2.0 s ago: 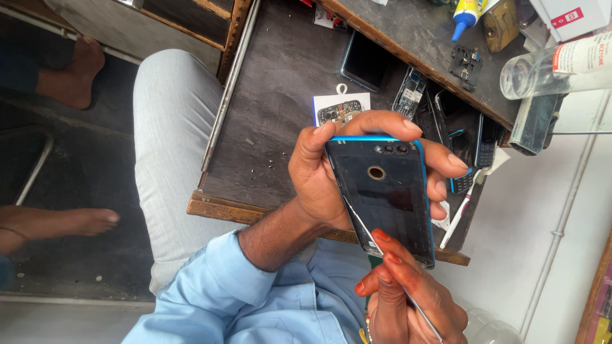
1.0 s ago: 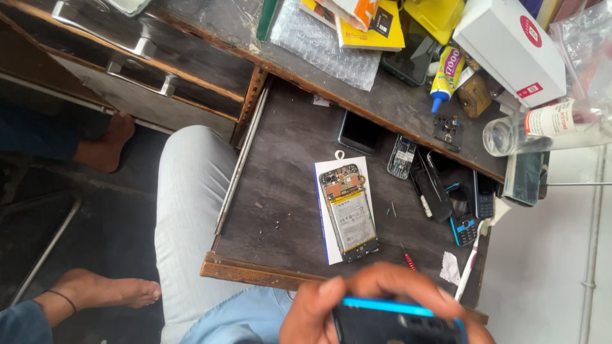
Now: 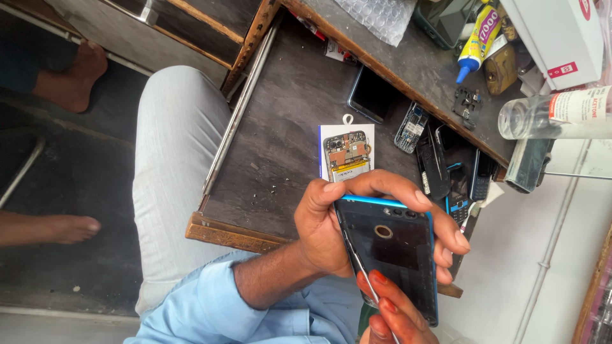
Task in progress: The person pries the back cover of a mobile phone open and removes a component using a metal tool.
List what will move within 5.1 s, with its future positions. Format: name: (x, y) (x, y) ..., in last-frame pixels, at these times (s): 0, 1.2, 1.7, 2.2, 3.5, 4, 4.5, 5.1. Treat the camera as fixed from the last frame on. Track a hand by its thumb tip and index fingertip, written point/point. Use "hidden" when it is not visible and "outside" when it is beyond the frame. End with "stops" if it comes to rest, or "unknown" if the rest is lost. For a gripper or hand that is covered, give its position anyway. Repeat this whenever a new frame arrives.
blue phone back cover with black inside: (390, 256) (393, 256) (393, 256) (395, 257) (385, 230) stops
thin metal pry tool: (377, 299) (382, 303) (383, 302) (390, 306) (428, 232) stops
left hand: (342, 175)/(418, 204) (350, 178)/(419, 213) (350, 179)/(421, 211) (350, 183)/(424, 213) (376, 183)/(418, 162) (380, 185)/(423, 167) stops
right hand: (385, 316)/(387, 303) (396, 320)/(393, 306) (398, 318)/(393, 306) (402, 321)/(397, 305) (449, 235)/(435, 225) (447, 234)/(436, 224) (445, 237)/(435, 227) (444, 239)/(434, 227)

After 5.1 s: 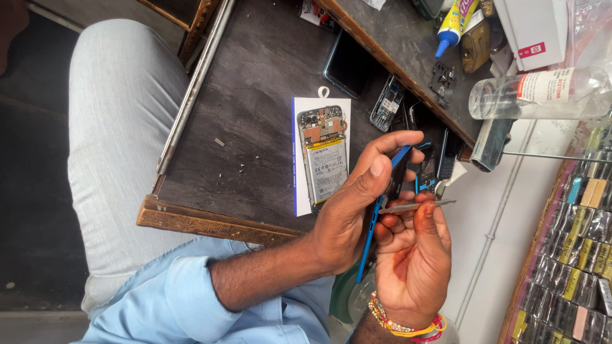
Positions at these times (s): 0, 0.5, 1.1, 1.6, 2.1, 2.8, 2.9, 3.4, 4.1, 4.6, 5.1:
blue phone back cover with black inside: (383, 208) (395, 208) (402, 221) (402, 217) (402, 217) stops
thin metal pry tool: (414, 206) (426, 217) (429, 282) (430, 270) (436, 269) (435, 270) (440, 269) (443, 268) (448, 264) stops
left hand: (374, 159)/(418, 142) (369, 160)/(421, 143) (352, 143)/(433, 164) (354, 141)/(429, 166) (354, 142)/(428, 166) (352, 140)/(427, 161) stops
right hand: (431, 211)/(421, 199) (442, 219)/(433, 208) (424, 270)/(442, 267) (416, 255)/(442, 252) (422, 253)/(445, 249) (411, 250)/(438, 246) (417, 253)/(442, 247) (422, 250)/(445, 246) stops

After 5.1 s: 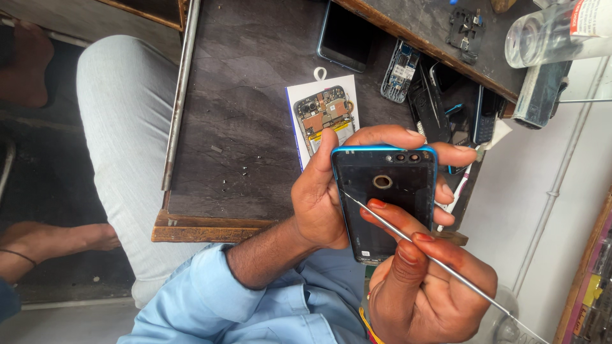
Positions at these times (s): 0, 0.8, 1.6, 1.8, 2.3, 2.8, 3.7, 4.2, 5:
blue phone back cover with black inside: (385, 204) (385, 204) (385, 203) (385, 196) (370, 191) (349, 200) (359, 194) (371, 215) (373, 214)
thin metal pry tool: (440, 264) (442, 263) (447, 258) (467, 231) (436, 185) (406, 170) (449, 213) (404, 275) (398, 275)
left hand: (328, 126)/(408, 141) (328, 126)/(409, 141) (326, 125)/(410, 138) (319, 129)/(409, 124) (342, 145)/(389, 122) (337, 141)/(372, 115) (312, 125)/(375, 125) (320, 133)/(384, 152) (324, 133)/(385, 154)
right hand: (410, 242)/(440, 237) (412, 239)/(441, 237) (421, 240)/(444, 234) (451, 220)/(457, 216) (455, 185)/(442, 177) (424, 169)/(410, 162) (453, 215)/(452, 201) (394, 268)/(396, 253) (383, 264)/(394, 248)

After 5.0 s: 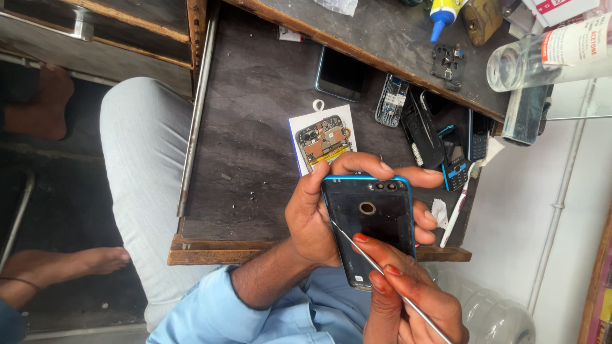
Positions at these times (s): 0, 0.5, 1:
right hand: (385, 280)/(393, 264) (388, 272)/(405, 262) (390, 274)/(404, 258)

